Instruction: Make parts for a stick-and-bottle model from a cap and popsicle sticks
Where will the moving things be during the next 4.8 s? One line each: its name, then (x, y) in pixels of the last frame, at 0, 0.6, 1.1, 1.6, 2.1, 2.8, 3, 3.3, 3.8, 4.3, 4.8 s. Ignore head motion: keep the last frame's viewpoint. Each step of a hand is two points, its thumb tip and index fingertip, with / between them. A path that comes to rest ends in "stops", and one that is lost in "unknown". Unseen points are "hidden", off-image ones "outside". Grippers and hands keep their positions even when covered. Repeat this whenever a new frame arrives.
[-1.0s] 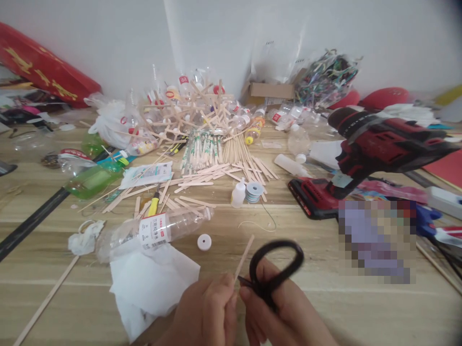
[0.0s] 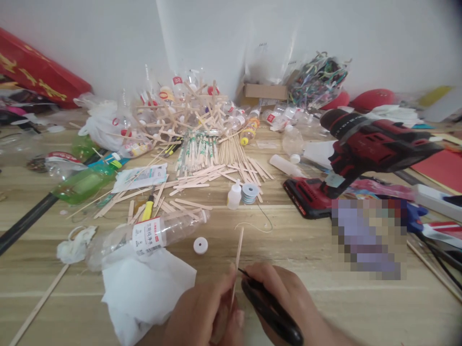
flat wooden popsicle stick: (237, 268) (241, 267) (241, 270) (237, 269) (230, 278) (228, 267) (229, 270) (230, 271) (236, 276) (235, 276) (218, 254)
black-handled scissors: (260, 294) (264, 284) (263, 289) (264, 291) (265, 287) (260, 293) (259, 290) (257, 290) (264, 292) (262, 299) (262, 314)
left hand: (230, 310)/(235, 269) (226, 293)/(245, 272) (218, 287)/(244, 269) (231, 292)/(247, 277) (234, 284)/(240, 271) (230, 274)/(224, 285) (230, 276)/(227, 287) (230, 278)/(231, 291) (224, 291)/(237, 284) (226, 293)/(236, 300) (219, 260)/(224, 257)
right hand: (251, 286)/(240, 289) (240, 274)/(242, 286) (239, 278)/(247, 294) (257, 278)/(243, 281) (242, 275)/(247, 299) (255, 281)/(241, 281) (256, 280)/(242, 279) (254, 278)/(239, 278) (244, 284)/(245, 302) (255, 286)/(241, 293) (261, 302)/(242, 298)

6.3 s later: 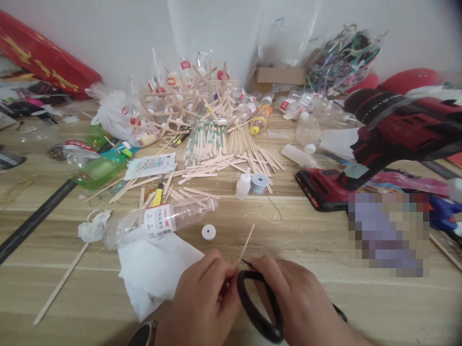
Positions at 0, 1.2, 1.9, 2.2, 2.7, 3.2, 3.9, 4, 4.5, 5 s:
flat wooden popsicle stick: (240, 259) (238, 255) (238, 257) (238, 257) (240, 260) (233, 246) (240, 258) (239, 258) (243, 264) (230, 248)
black-handled scissors: (266, 279) (268, 280) (266, 277) (266, 277) (265, 285) (273, 288) (268, 279) (267, 280) (270, 282) (284, 258)
left hand: (229, 272)/(235, 289) (235, 261)/(232, 275) (236, 264)/(233, 280) (236, 263)/(235, 280) (225, 266)/(234, 288) (224, 256)/(233, 249) (235, 262)/(235, 277) (234, 261)/(234, 278) (231, 275)/(239, 273) (231, 252)/(229, 264)
right hand: (267, 273)/(250, 280) (265, 270)/(249, 267) (269, 267)/(249, 268) (269, 267)/(249, 267) (266, 277)/(253, 285) (251, 275)/(251, 288) (267, 274)/(250, 266) (265, 272)/(249, 268) (248, 275)/(248, 288) (261, 255)/(269, 258)

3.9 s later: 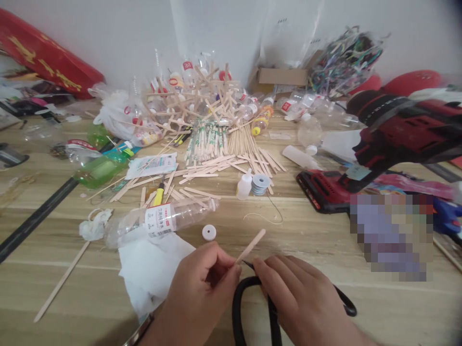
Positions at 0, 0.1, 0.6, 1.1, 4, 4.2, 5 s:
flat wooden popsicle stick: (240, 259) (240, 259) (243, 265) (230, 249) (223, 246) (226, 251) (232, 250)
black-handled scissors: (269, 281) (268, 281) (272, 283) (285, 258) (277, 263) stops
thin bamboo skewer: hidden hidden hidden hidden hidden (302, 329) (272, 307)
left hand: (235, 262)/(235, 277) (234, 262)/(234, 279) (232, 276)/(239, 274) (232, 252)/(229, 265) (228, 245)/(226, 256) (230, 251)/(228, 262) (228, 254)/(230, 267)
right hand: (267, 275)/(251, 267) (265, 274)/(249, 269) (248, 276)/(249, 289) (261, 256)/(270, 260) unknown

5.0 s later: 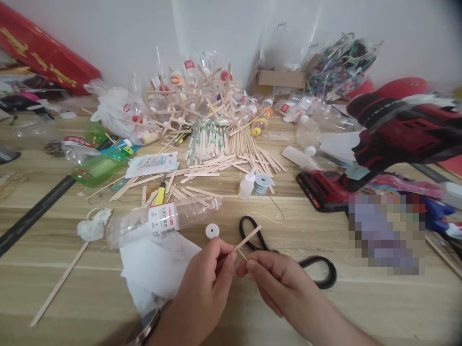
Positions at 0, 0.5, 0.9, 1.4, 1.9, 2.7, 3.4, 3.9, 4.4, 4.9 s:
flat wooden popsicle stick: (237, 248) (241, 254) (248, 257) (245, 254) (241, 249) (237, 251) (227, 227) (251, 218) (283, 206) (228, 230)
thin bamboo skewer: (282, 303) (282, 307) (288, 309) (279, 309) (280, 305) (277, 306) (265, 285) stops
left hand: (234, 252)/(236, 265) (230, 262)/(239, 271) (232, 271)/(244, 279) (227, 265)/(244, 261) (225, 259)/(239, 256) (230, 252)/(234, 267) (220, 233)/(225, 239) unknown
right hand: (240, 258)/(238, 279) (244, 262)/(251, 288) (258, 256)/(258, 291) (246, 265)/(252, 292) (253, 268)/(252, 284) (258, 274)/(252, 283) (236, 213)/(230, 222) unknown

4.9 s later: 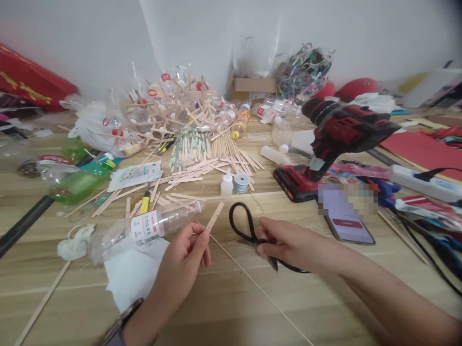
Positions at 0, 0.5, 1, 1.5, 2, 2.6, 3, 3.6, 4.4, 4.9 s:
flat wooden popsicle stick: (208, 229) (213, 239) (217, 245) (222, 244) (226, 248) (226, 248) (226, 248) (227, 248) (227, 247) (220, 247)
black-handled scissors: (264, 246) (261, 232) (243, 254) (243, 256) (251, 258) (252, 256) (250, 259) (252, 257) (253, 252) (254, 258)
left hand: (212, 229)/(211, 241) (216, 238)/(219, 245) (219, 250)/(221, 259) (215, 261)/(224, 253) (221, 264)/(227, 253) (220, 264)/(228, 258) (221, 262)/(228, 250) (220, 266)/(229, 256) (225, 247)/(227, 258) (221, 243)/(228, 250)
right hand: (260, 245)/(261, 244) (250, 231)/(243, 237) (243, 253)/(233, 243) (241, 248)/(233, 250) (235, 255)/(235, 266) (239, 254)/(237, 263) (233, 256)/(235, 271) (239, 253)/(236, 262) (241, 248)/(237, 254) (242, 254)/(235, 257)

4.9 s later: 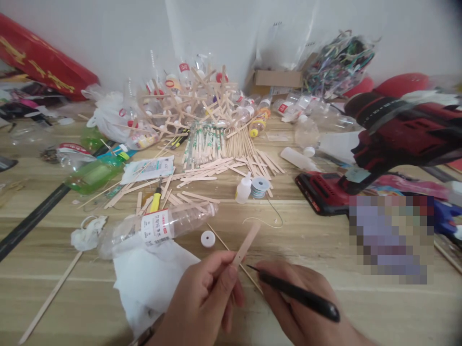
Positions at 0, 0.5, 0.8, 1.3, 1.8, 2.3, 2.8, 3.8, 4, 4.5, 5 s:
flat wooden popsicle stick: (236, 262) (238, 265) (238, 264) (244, 268) (245, 269) (245, 267) (238, 264) stops
black-handled scissors: (278, 284) (269, 287) (267, 285) (272, 283) (273, 284) (272, 282) stops
left hand: (240, 261)/(244, 265) (241, 279)/(250, 279) (239, 282)/(248, 277) (234, 286)/(243, 266) (233, 289)/(245, 270) (231, 285)/(244, 264) (245, 261)/(250, 277) (241, 265)/(241, 287) (240, 268)/(241, 289) (246, 273)/(241, 293) (245, 271)/(240, 291)
right hand: (264, 277)/(254, 278) (271, 288)/(252, 269) (269, 286)/(251, 267) (255, 279)/(250, 293) (257, 280)/(251, 296) (253, 279)/(248, 292) (276, 282)/(251, 261) (276, 281)/(254, 264) (272, 279)/(253, 265) (274, 282)/(253, 262) (273, 283)/(255, 265)

